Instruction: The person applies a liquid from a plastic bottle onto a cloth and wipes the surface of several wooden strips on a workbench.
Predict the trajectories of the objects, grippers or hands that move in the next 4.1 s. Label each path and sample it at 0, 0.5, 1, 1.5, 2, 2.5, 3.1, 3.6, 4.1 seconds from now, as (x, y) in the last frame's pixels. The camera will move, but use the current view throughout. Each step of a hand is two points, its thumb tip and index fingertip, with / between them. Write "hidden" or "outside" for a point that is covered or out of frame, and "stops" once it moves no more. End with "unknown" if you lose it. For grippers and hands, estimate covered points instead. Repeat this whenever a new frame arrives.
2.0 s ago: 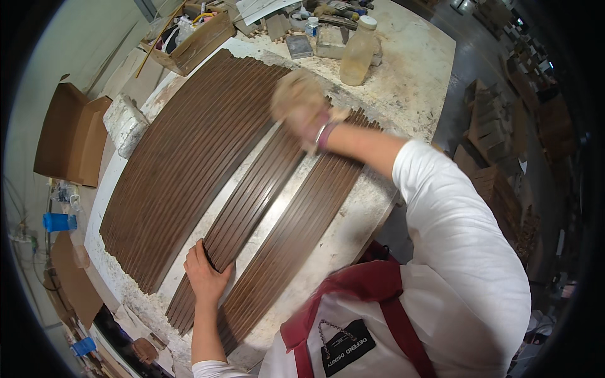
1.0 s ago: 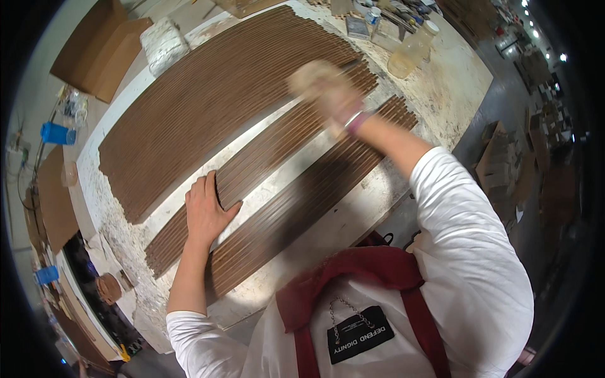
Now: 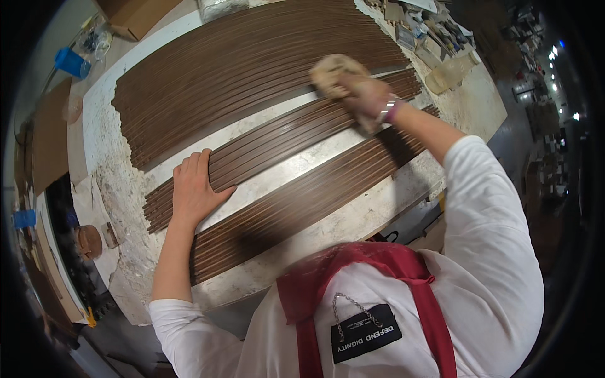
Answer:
beige stained cloth: (339, 78) (325, 80) (321, 86) (298, 93) (288, 100) (334, 87) (349, 86) (395, 77) (399, 78)
bundle of brown wooden strips: (274, 142) (269, 140) (271, 146) (269, 145) (267, 148) (267, 144) (284, 138) (287, 136) (294, 131)
left hand: (229, 187)/(209, 149) (230, 182)/(211, 144) (237, 188)/(225, 142) (234, 187)/(231, 138) (235, 186)/(232, 141) (236, 185)/(233, 139) (234, 185)/(231, 139) (230, 188)/(226, 141) (232, 184)/(230, 137)
right hand: (334, 100)/(327, 88) (315, 108)/(308, 104) (314, 113)/(308, 101) (297, 119)/(290, 105) (289, 121)/(287, 109) (319, 105)/(318, 96) (336, 88)/(334, 93) (387, 86)/(385, 81) (386, 83)/(384, 75)

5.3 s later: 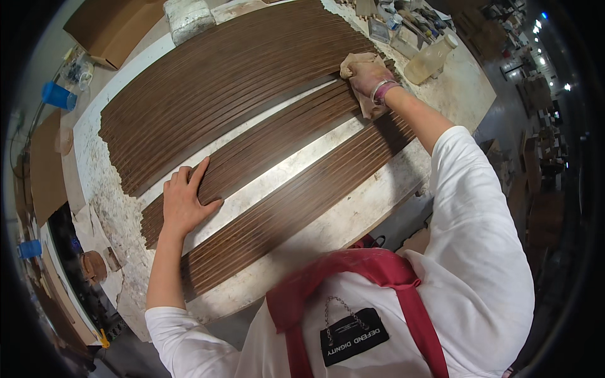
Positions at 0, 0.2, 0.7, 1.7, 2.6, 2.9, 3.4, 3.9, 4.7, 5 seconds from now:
beige stained cloth: (361, 74) (333, 80) (219, 132) (259, 130) (261, 122) (274, 116) (298, 111) (288, 110) (217, 144) (192, 152)
bundle of brown wooden strips: (267, 145) (264, 145) (260, 136) (241, 152) (238, 154) (240, 152) (242, 153) (234, 155) (245, 143) (248, 145)
left hand: (216, 203)/(206, 158) (215, 204)/(205, 159) (216, 198)/(199, 157) (198, 208)/(176, 168) (197, 206)/(176, 167) (200, 205)/(177, 165) (203, 201)/(180, 162) (203, 202)/(181, 163) (196, 209)/(172, 174) (191, 213)/(165, 179)
right hand: (351, 78)/(347, 74) (332, 87)/(327, 80) (223, 158)/(212, 153) (273, 159)/(266, 157) (279, 154)/(266, 146) (275, 143)/(272, 142) (281, 134)/(274, 123) (272, 123)/(269, 118) (208, 165)/(206, 160) (192, 181)/(189, 177)

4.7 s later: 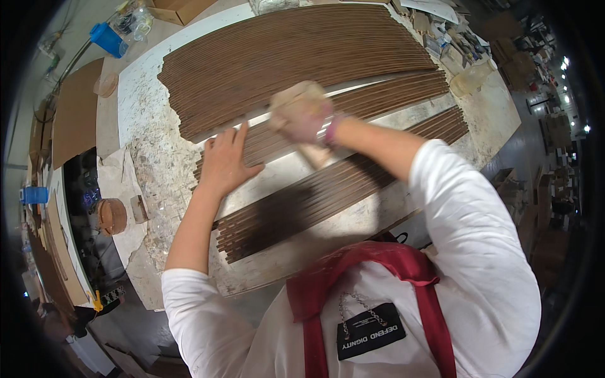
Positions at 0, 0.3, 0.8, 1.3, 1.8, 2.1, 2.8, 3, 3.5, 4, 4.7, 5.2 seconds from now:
beige stained cloth: (300, 106) (269, 110) (278, 107) (333, 93) (233, 128) (215, 133) (256, 114) (206, 133) (191, 138) (184, 154) (203, 145) (224, 139)
bundle of brown wooden strips: (326, 112) (325, 115) (315, 118) (283, 132) (270, 131) (293, 127) (311, 124) (296, 123) (282, 124) (281, 129) (279, 148) (346, 113)
left hand: (260, 166)/(244, 125) (252, 170)/(232, 130) (249, 170)/(230, 130) (224, 183)/(201, 146) (227, 178)/(202, 145) (229, 179)/(203, 145) (333, 142)/(323, 110) (335, 120)/(325, 96) (337, 115)/(324, 96) (335, 117)/(321, 95) (339, 121)/(327, 99) (325, 137)/(312, 100)
right hand: (287, 123)/(283, 120) (262, 137)/(258, 134) (277, 132)/(269, 122) (337, 113)/(330, 99) (243, 154)/(238, 150) (222, 161)/(216, 155) (271, 126)/(256, 122) (209, 155)/(206, 155) (193, 158)/(187, 157) (192, 166)/(191, 162) (204, 162)/(197, 159) (219, 140)/(223, 125)

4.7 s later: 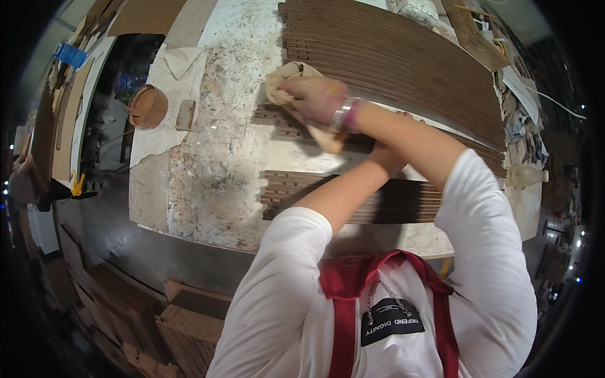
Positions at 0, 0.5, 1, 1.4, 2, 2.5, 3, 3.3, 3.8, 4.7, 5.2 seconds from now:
beige stained cloth: (298, 91) (332, 98) (503, 224) (489, 213) (491, 212) (506, 210) (507, 219) (518, 229) (522, 217) (516, 219) (502, 212)
clear plastic bottle with white cap: (527, 176) (527, 176) (527, 176) (527, 176) (527, 176) (527, 176) (527, 176) (527, 176) (527, 176) (536, 177) (537, 192)
bundle of brown wooden strips: (388, 139) (449, 145) (467, 178) (481, 186) (491, 185) stops
left hand: (422, 145)/(422, 120) (400, 150)/(408, 113) (425, 137)/(415, 122) (461, 175)/(452, 156) (400, 109)/(407, 71) (394, 107)/(403, 70) (518, 207)/(517, 199) (532, 220)/(527, 213) (532, 191)/(527, 179) (522, 180)/(531, 167) (525, 185)/(528, 196)
right hand: (290, 107)/(282, 100) (331, 97)/(333, 85) (520, 211)/(520, 212) (498, 200)/(498, 198) (495, 205)/(497, 201) (519, 205)/(519, 199) (517, 227)/(513, 215) (527, 236)/(525, 224) (529, 228)/(530, 219) (529, 229)/(522, 214) (517, 220)/(512, 206)

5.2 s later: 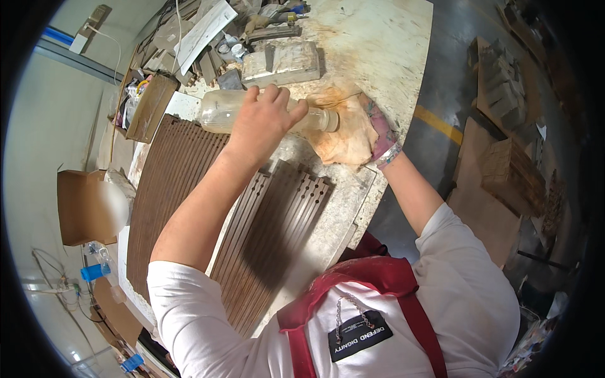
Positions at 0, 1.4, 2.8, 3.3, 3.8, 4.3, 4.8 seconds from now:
beige stained cloth: (340, 128) (346, 122) (192, 326) (196, 321) (191, 302) (194, 329) (195, 322)
clear plastic bottle with white cap: (265, 113) (286, 94) (192, 236) stops
bundle of brown wooden strips: (241, 222) (241, 222) (207, 313) (209, 321) (200, 334) (203, 327) (196, 339)
left hand: (272, 116)/(299, 100) (287, 105)/(289, 80) (230, 270)/(214, 256) (223, 272)/(214, 262) (225, 297)/(214, 287) (193, 332)/(197, 328) (196, 333)/(198, 329)
right hand: (366, 93)/(341, 96) (371, 89)/(345, 95) (197, 327)/(198, 329) (208, 326)/(205, 330) (192, 306)/(187, 303) (202, 335)/(200, 337) (202, 327)/(199, 327)

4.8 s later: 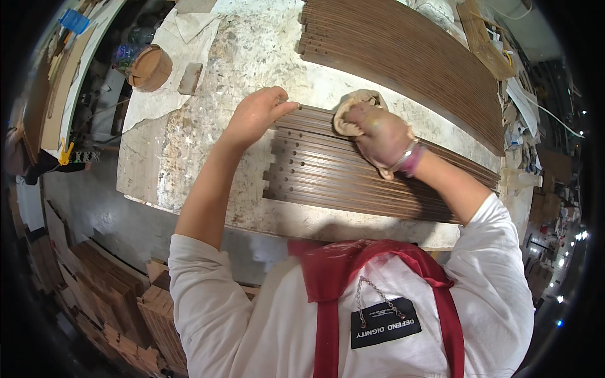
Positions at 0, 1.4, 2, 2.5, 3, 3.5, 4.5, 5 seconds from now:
beige stained cloth: (360, 115) (481, 188) (331, 97) (313, 92) (309, 91) (366, 112) (381, 103) (302, 101)
bundle of brown wooden strips: (392, 144) (395, 145) (399, 147) (402, 143) (403, 141) (407, 144) (386, 146) (385, 152)
left hand: (290, 103)/(282, 101) (260, 68)/(258, 73) (270, 100)/(267, 100) (274, 96)/(274, 99) (273, 96)/(272, 101) (270, 97)/(267, 105) (416, 143)/(416, 134) (425, 135)/(436, 140)
right hand: (350, 127)/(343, 119) (498, 179)/(495, 164) (316, 116)/(309, 118) (281, 110)/(274, 111) (274, 109)/(268, 109) (350, 128)/(342, 130) (383, 116)/(375, 109) (284, 118)/(277, 117)

